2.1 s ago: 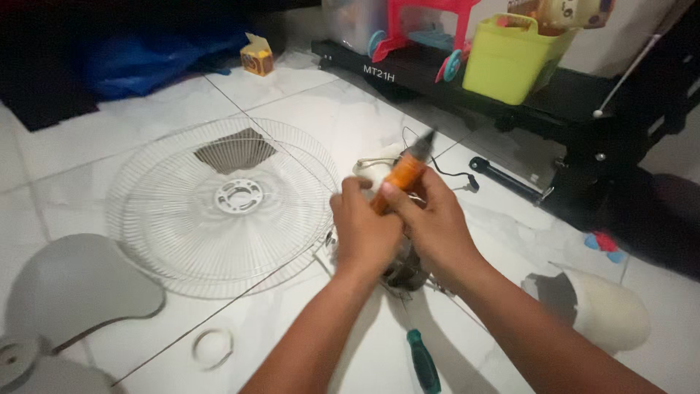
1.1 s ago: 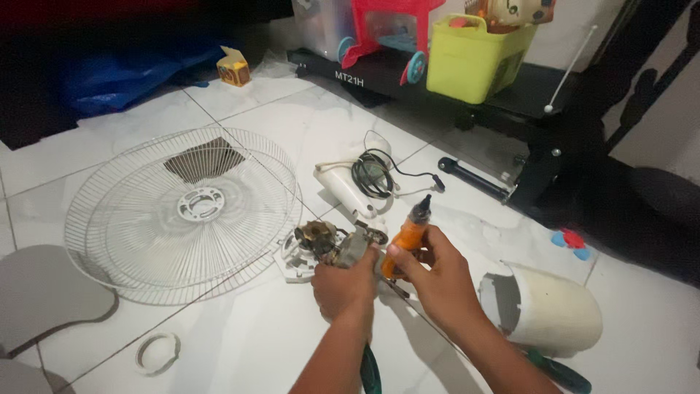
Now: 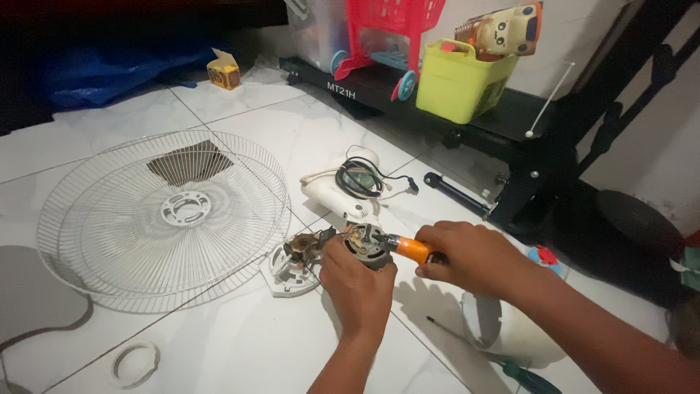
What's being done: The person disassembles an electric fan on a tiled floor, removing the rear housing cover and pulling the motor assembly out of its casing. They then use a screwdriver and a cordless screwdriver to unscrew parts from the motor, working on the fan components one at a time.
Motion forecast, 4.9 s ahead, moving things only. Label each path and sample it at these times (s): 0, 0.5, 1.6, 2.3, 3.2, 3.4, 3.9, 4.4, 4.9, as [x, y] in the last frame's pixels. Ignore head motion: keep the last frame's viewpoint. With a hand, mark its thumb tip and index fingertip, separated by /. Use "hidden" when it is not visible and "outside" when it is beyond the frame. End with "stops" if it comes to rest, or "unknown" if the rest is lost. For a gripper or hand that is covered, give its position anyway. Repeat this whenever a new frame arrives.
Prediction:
orange oil bottle with black nozzle: [416, 251] [414, 240] [407, 232] [410, 237] [408, 235] [409, 235] [411, 257] [407, 282] [402, 285]
right hand: [421, 274]/[419, 249] [428, 261]/[426, 240] [423, 254]/[423, 232] [423, 259]/[416, 231] [417, 256]/[411, 226] [418, 256]/[412, 228] [406, 278]/[419, 261] [402, 286]/[411, 278] [404, 276]/[413, 228]

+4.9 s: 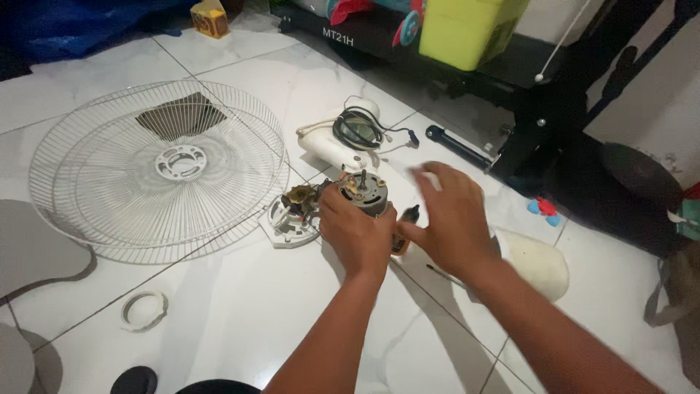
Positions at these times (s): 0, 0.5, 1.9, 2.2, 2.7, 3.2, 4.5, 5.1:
grey metal fan motor with shaft: [364, 195] [367, 195] [365, 190] [367, 190] [369, 188] [375, 190] [336, 172] [338, 183]
left hand: [388, 206]/[339, 184] [389, 208]/[342, 182] [391, 203]/[342, 176] [393, 204]/[344, 177] [394, 204]/[349, 178] [378, 203]/[350, 174] [369, 160]/[311, 173] [340, 157]/[308, 193]
right hand: [405, 226]/[415, 178] [376, 175]/[367, 176] [364, 175]/[372, 170] [376, 174]/[372, 164] [367, 179]/[377, 173] [378, 173]/[384, 171] [398, 173]/[403, 161] [391, 248]/[406, 225]

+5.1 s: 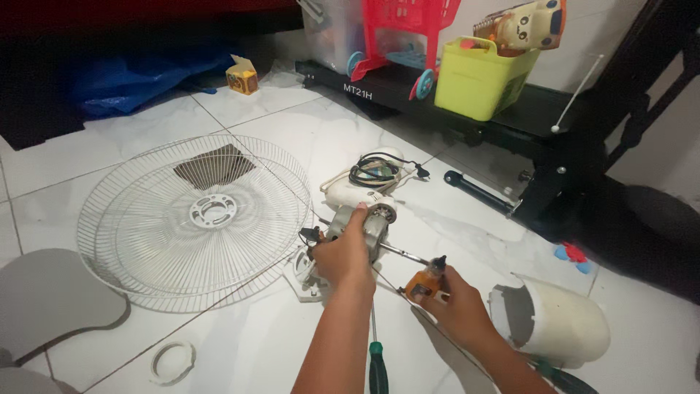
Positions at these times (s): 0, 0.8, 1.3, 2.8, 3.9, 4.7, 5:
orange oil bottle with black nozzle: [425, 283] [427, 264] [426, 266] [432, 280] [430, 283] [420, 275] [420, 275]
grey metal fan motor with shaft: [362, 230] [374, 230] [375, 231] stops
left hand: [365, 206]/[332, 239] [346, 211]/[359, 232] stops
right hand: [416, 295]/[430, 271] [426, 282]/[424, 258] [426, 287]/[433, 279] [424, 276]/[428, 281] [425, 294]/[433, 276] [417, 235]/[424, 215] [420, 225]/[423, 224]

